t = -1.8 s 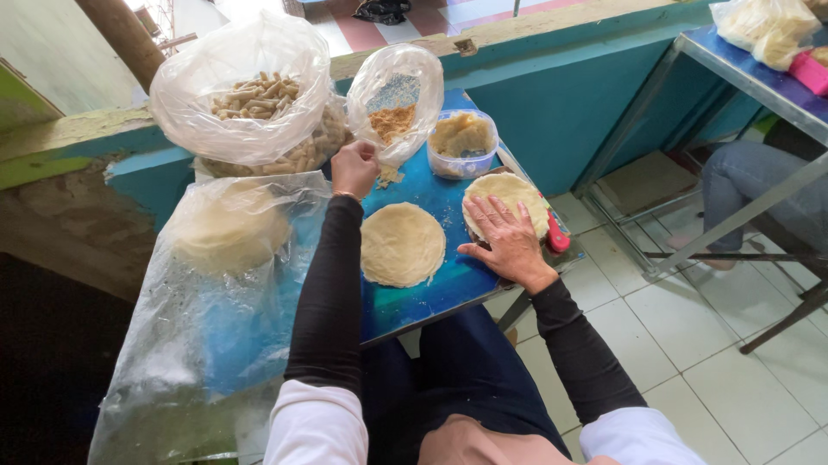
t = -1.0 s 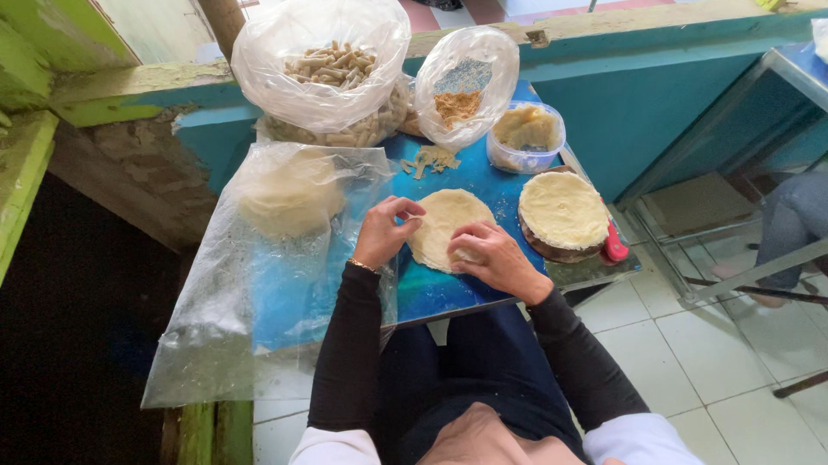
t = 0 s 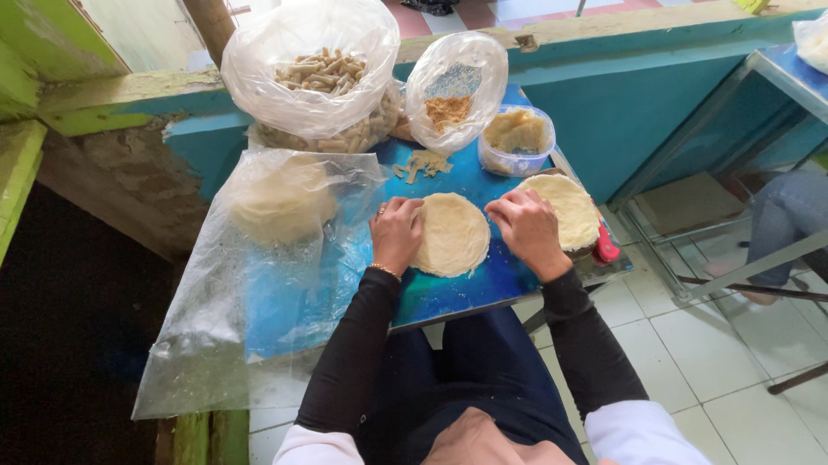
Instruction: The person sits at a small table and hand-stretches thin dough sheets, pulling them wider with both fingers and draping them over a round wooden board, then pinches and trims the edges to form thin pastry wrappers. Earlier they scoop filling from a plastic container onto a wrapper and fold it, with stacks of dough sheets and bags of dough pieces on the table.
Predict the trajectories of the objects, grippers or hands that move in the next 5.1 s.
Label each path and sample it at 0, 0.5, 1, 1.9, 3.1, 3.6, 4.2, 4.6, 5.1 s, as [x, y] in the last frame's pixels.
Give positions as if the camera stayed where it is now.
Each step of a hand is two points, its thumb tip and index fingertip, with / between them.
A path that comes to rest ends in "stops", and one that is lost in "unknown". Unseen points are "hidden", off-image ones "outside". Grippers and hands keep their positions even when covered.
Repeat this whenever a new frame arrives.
left hand: [423, 215]/[422, 208] [447, 210]/[443, 192] [463, 232]/[462, 229] [417, 207]/[406, 194] [422, 231]/[426, 220] [426, 240]/[425, 234] [428, 221]/[431, 219] [424, 218]/[425, 210] [429, 211]/[427, 195]
right hand: [490, 216]/[489, 213] [477, 210]/[477, 203] [490, 247]/[484, 237] [485, 233]/[478, 221] [434, 252]/[439, 253] [428, 255]/[440, 246] [431, 242]/[443, 233] [438, 229]/[445, 226] [447, 209]/[449, 202]

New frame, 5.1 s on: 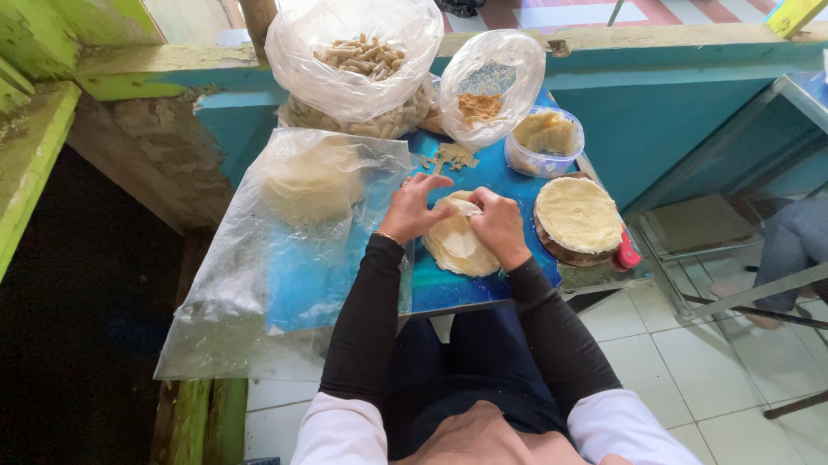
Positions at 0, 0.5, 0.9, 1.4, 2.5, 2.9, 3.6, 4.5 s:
thin round pastry wrapper: [462, 234] [466, 235] [485, 238] [526, 250] [582, 264] [537, 315] [565, 320] [572, 214]
left hand: [449, 205]/[448, 189] [464, 204]/[471, 195] [507, 205]/[511, 199] [553, 223]/[555, 214] [514, 283]/[551, 293] [479, 270]/[548, 275] [533, 310]/[542, 301] [535, 217]/[542, 216]
right hand: [466, 205]/[469, 198] [491, 212]/[493, 205] [519, 226]/[516, 214] [563, 251]/[561, 238] [583, 272]/[573, 266] [575, 312]/[584, 286] [595, 311]/[586, 303] [594, 245]/[588, 231]

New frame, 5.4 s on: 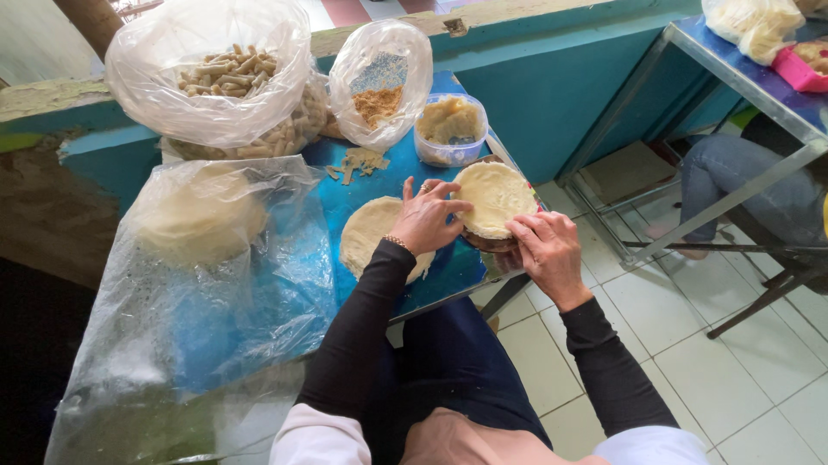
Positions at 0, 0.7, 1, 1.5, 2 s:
left hand: [458, 222]/[468, 212] [358, 247]/[358, 232] [369, 251]/[371, 240] [371, 240]/[371, 233] [425, 252]/[417, 251]
right hand: [519, 237]/[509, 223] [414, 257]/[411, 250] [439, 259]/[437, 253] [434, 250]/[431, 247] [429, 248]/[423, 240]

